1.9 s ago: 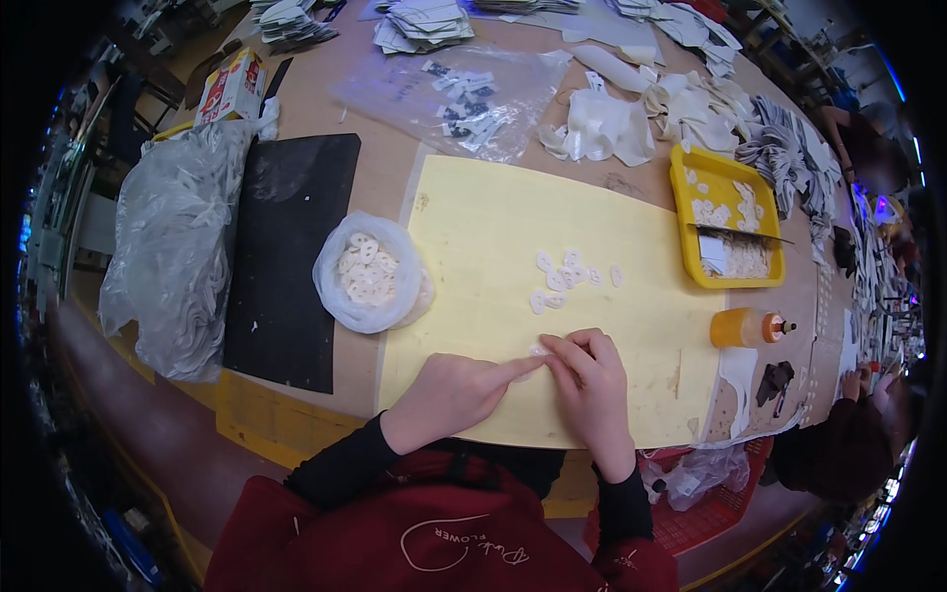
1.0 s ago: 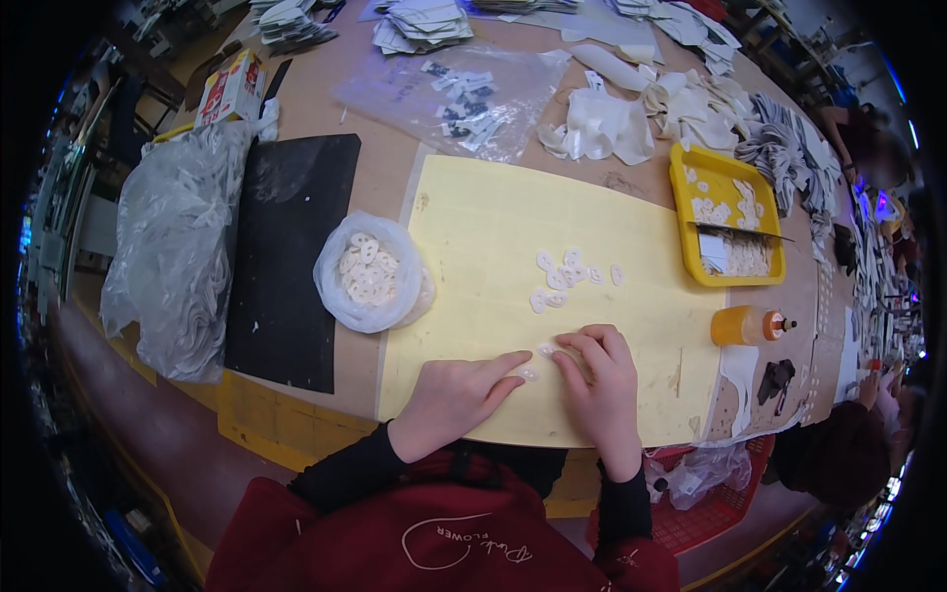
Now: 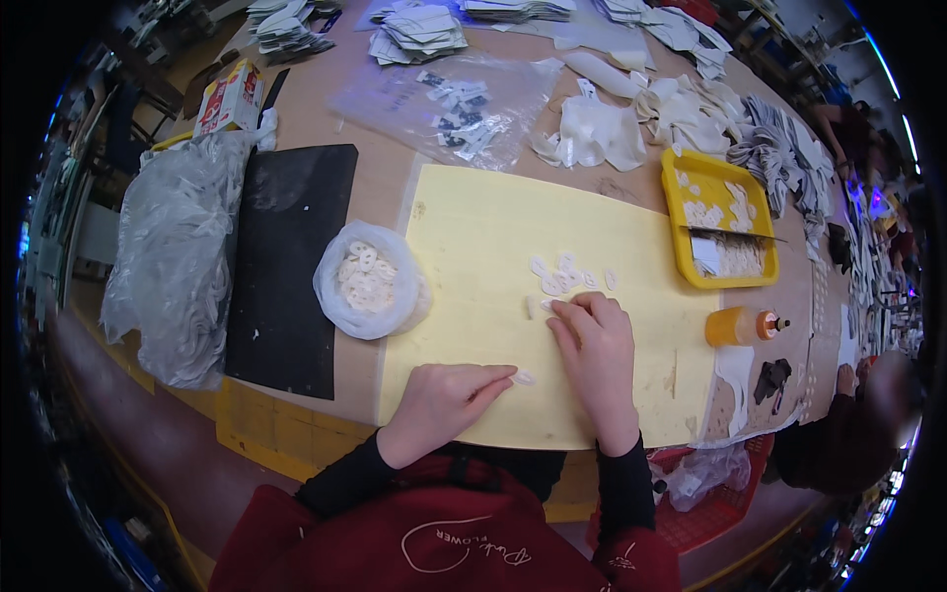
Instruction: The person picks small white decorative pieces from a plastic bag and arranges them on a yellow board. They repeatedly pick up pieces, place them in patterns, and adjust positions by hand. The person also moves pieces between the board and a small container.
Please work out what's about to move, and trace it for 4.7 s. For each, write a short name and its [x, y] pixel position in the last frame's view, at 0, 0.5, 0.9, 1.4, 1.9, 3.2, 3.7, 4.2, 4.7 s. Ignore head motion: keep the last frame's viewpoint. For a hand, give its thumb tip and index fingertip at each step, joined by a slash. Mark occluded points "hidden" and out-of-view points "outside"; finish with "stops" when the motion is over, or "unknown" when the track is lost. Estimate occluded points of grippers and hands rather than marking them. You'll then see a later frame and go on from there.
small white oval piece: [567, 346] [593, 336] [613, 327] stops
small white oval piece: [533, 308] [533, 308] [533, 308] [533, 308] [533, 308] [533, 308] [533, 308] [490, 323] [507, 366]
small white oval piece: [549, 303] [545, 323] [541, 339] [537, 358] hidden hidden hidden hidden hidden
small white oval piece: [550, 286] [550, 286] [550, 286] [550, 286] [550, 286] [550, 286] [550, 286] [546, 288] [553, 358]
left hand: [504, 384]/[507, 372] [506, 385]/[510, 373] [521, 390]/[518, 379] [527, 480]/[532, 507] [502, 409]/[540, 436] [479, 439]/[443, 474] [289, 242]/[378, 270] [489, 346]/[498, 329] [496, 367]/[494, 356]
right hand: [559, 325]/[564, 312] [574, 378]/[551, 359] [547, 355]/[548, 347] [550, 365]/[552, 356] [544, 383]/[530, 349] [569, 451]/[556, 423] [587, 420]/[577, 397] [558, 313]/[556, 293] [550, 364]/[549, 349]

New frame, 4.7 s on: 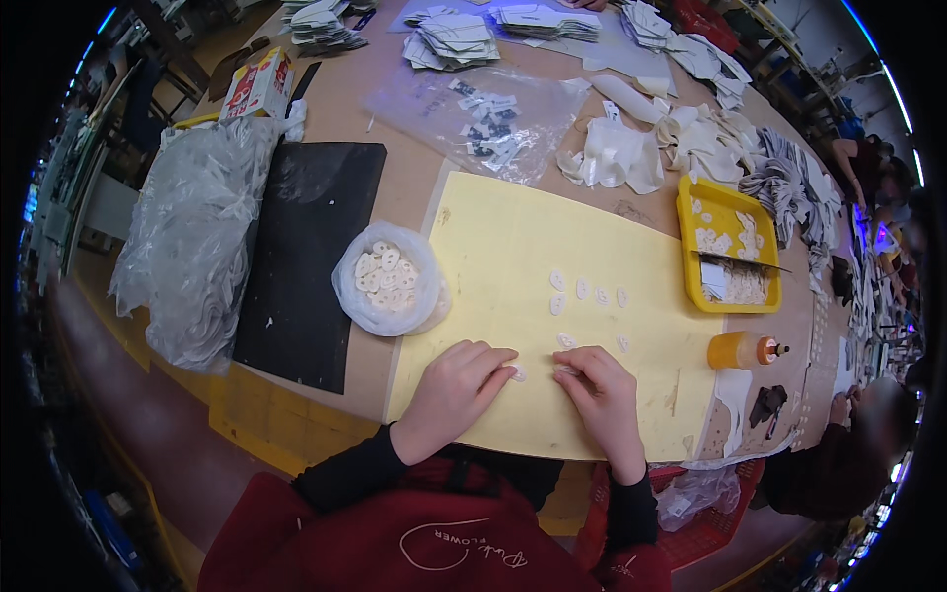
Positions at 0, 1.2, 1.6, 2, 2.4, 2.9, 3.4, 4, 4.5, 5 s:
small white oval piece: [516, 373] [525, 386] [503, 392] [504, 394] [507, 393] hidden hidden hidden hidden hidden
small white oval piece: [562, 369] [551, 364] [532, 362] [516, 361] [534, 363] [554, 366] [546, 368] [543, 386] stops
small white oval piece: [567, 340] [567, 340] [567, 340] [567, 340] [567, 340] [567, 340] [567, 340] [565, 338] [560, 351] [555, 365]
left hand: [506, 373]/[506, 362] [514, 396]/[515, 382] [508, 402]/[506, 389] [503, 409]/[505, 392] [498, 450]/[527, 477] [485, 422]/[505, 442] [519, 494]/[479, 500] [546, 396]/[543, 379] [539, 389]/[543, 379] [535, 410]/[527, 403]
right hand: [559, 374]/[559, 359] [539, 392]/[544, 377] [545, 383]/[541, 369] [529, 369]/[537, 360] [525, 392]/[521, 359] [500, 487]/[474, 463] [561, 390]/[551, 365] [574, 353]/[582, 335] [583, 356]/[582, 343] [566, 374]/[579, 371]

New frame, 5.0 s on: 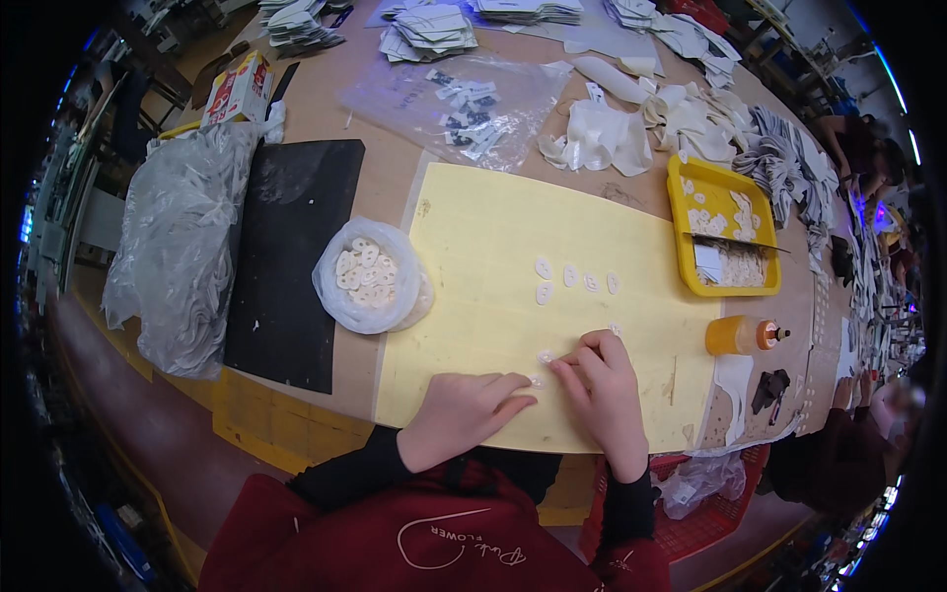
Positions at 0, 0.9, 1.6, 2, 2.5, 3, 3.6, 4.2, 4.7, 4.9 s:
small white oval piece: [543, 295] [543, 295] [538, 293] [503, 365] [501, 368] [490, 356] [460, 362] [465, 361] [486, 367] [494, 369]
small white oval piece: [543, 269] [543, 269] [543, 269] [543, 269] [526, 307] [519, 326] [519, 327] [500, 337] stops
left hand: [527, 403]/[519, 396] [483, 421]/[501, 436] [492, 416]/[492, 429] [501, 363]/[500, 344] [512, 381]/[497, 357] [510, 368]/[487, 348] [479, 383]/[466, 358] [478, 377]/[461, 356] [449, 368]/[442, 361] [477, 410]/[486, 421]
right hand: [558, 366]/[571, 362] [486, 503]/[470, 462] [537, 308]/[545, 299] [516, 365]/[519, 361] [529, 318]/[529, 303] [524, 335]/[529, 313] [529, 335]/[533, 323] [513, 346]/[508, 327] [491, 377]/[489, 356] [515, 360]/[519, 340]

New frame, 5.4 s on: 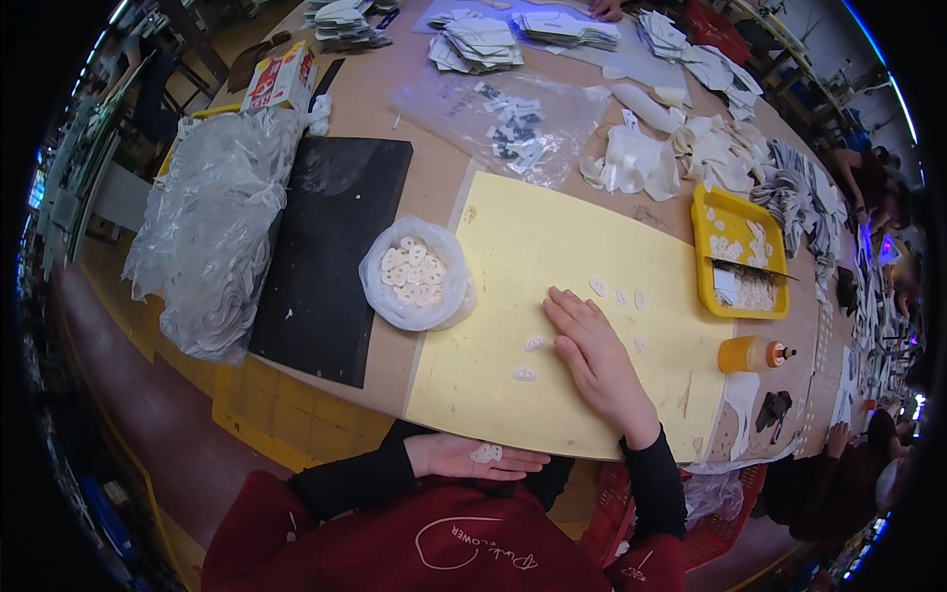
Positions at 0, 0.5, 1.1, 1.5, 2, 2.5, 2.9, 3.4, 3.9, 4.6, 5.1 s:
small white oval piece: [621, 297] [621, 297] [621, 297] hidden hidden hidden [509, 368] [521, 382] [536, 388] hidden hidden
small white oval piece: [639, 299] [639, 299] [618, 313] [604, 321] [588, 331] [568, 355] [557, 368] [550, 370] hidden hidden hidden
left hand: [512, 422]/[540, 448] [488, 419]/[509, 436] [466, 369]/[455, 401] [425, 261]/[427, 269] [545, 361]/[545, 335] [494, 388]/[490, 369] [510, 383]/[507, 364] [512, 388]/[518, 368] [533, 397]/[548, 364] [516, 427]/[542, 448] [516, 467]/[492, 487]
right hand: [556, 343]/[546, 306] [497, 481]/[478, 450] [635, 312]/[647, 284] [598, 316]/[600, 301] [589, 338]/[592, 328] [572, 367]/[577, 362] [565, 381]/[571, 372] [567, 370]/[576, 360] [578, 365]/[581, 343] [517, 454]/[507, 415] [630, 367]/[629, 336]

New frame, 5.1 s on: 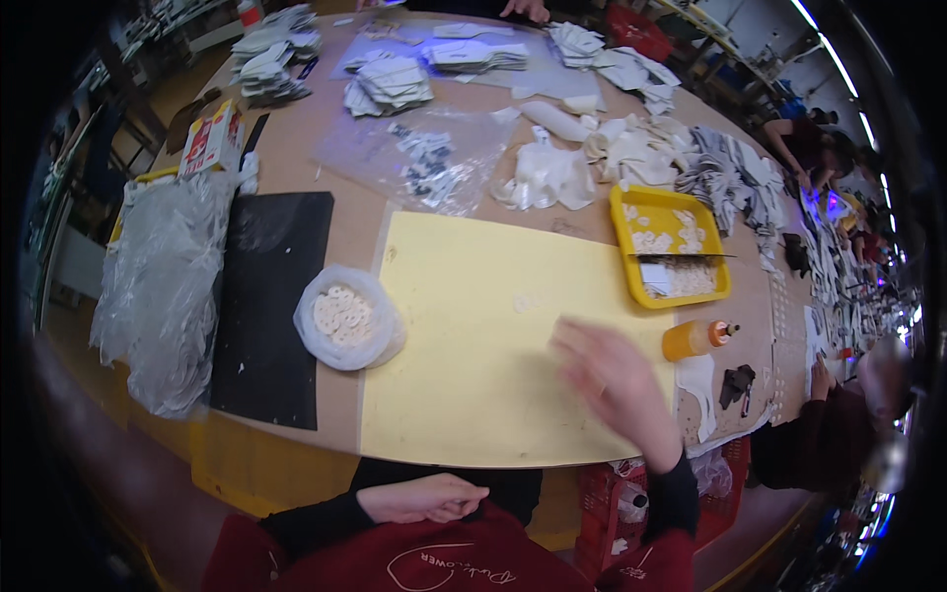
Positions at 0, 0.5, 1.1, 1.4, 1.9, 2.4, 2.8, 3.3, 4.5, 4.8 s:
small white oval piece: [522, 303] [522, 303] hidden hidden hidden [474, 393] stops
handful of small white pieces: hidden hidden hidden [662, 216] [511, 314] [510, 324] stops
small white oval piece: hidden hidden hidden hidden [514, 375] [512, 395] [489, 384] [489, 384] [553, 361] [563, 360]
left hand: [481, 485]/[462, 508] [354, 312]/[356, 315] [517, 337]/[523, 317] [517, 343]/[526, 319] [466, 373]/[471, 363] [469, 402]/[464, 390] [477, 508]/[487, 516] [478, 448]/[507, 469] stops
right hand: [570, 374]/[562, 344] [636, 234]/[638, 219] [628, 230]/[627, 223] [650, 221]/[653, 217] [513, 327]/[511, 311] [520, 401]/[519, 383] [516, 377]/[523, 372] [530, 387]/[526, 371] [554, 395]/[553, 365] [544, 381]/[546, 350]

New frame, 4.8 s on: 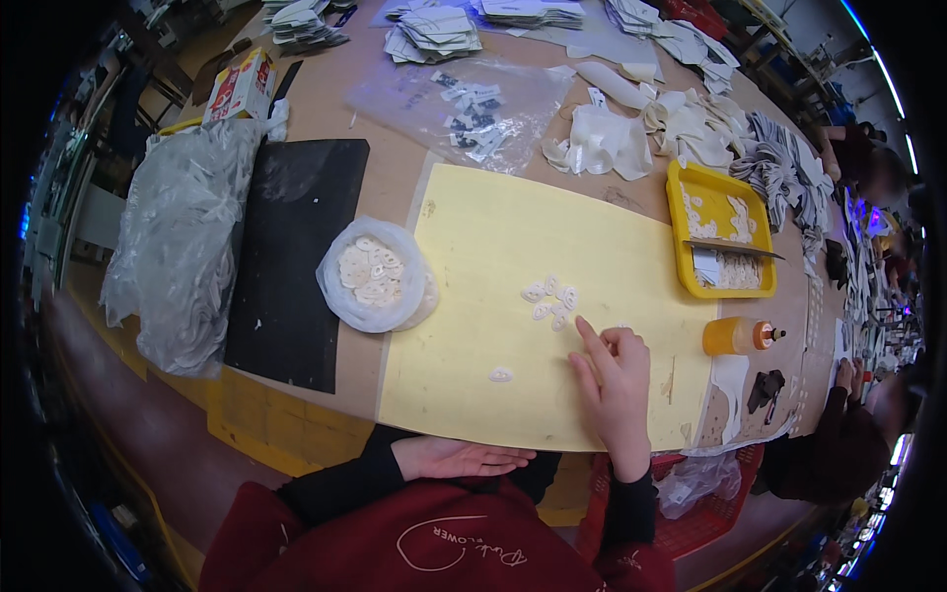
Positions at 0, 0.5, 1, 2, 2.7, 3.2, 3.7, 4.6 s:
small white oval piece: [559, 321] [530, 351] [525, 353] hidden hidden hidden hidden hidden
small white oval piece: hidden hidden hidden [548, 315] [534, 354] [522, 384] [522, 385] hidden
small white oval piece: hidden hidden hidden [562, 336] [545, 348] [532, 358] hidden hidden
right hand: [577, 359]/[583, 327] [537, 366]/[538, 349] [551, 367]/[549, 337] [569, 350]/[569, 337] [577, 386]/[579, 374] [555, 361]/[564, 352] [538, 401]/[534, 355] [541, 361]/[540, 331]

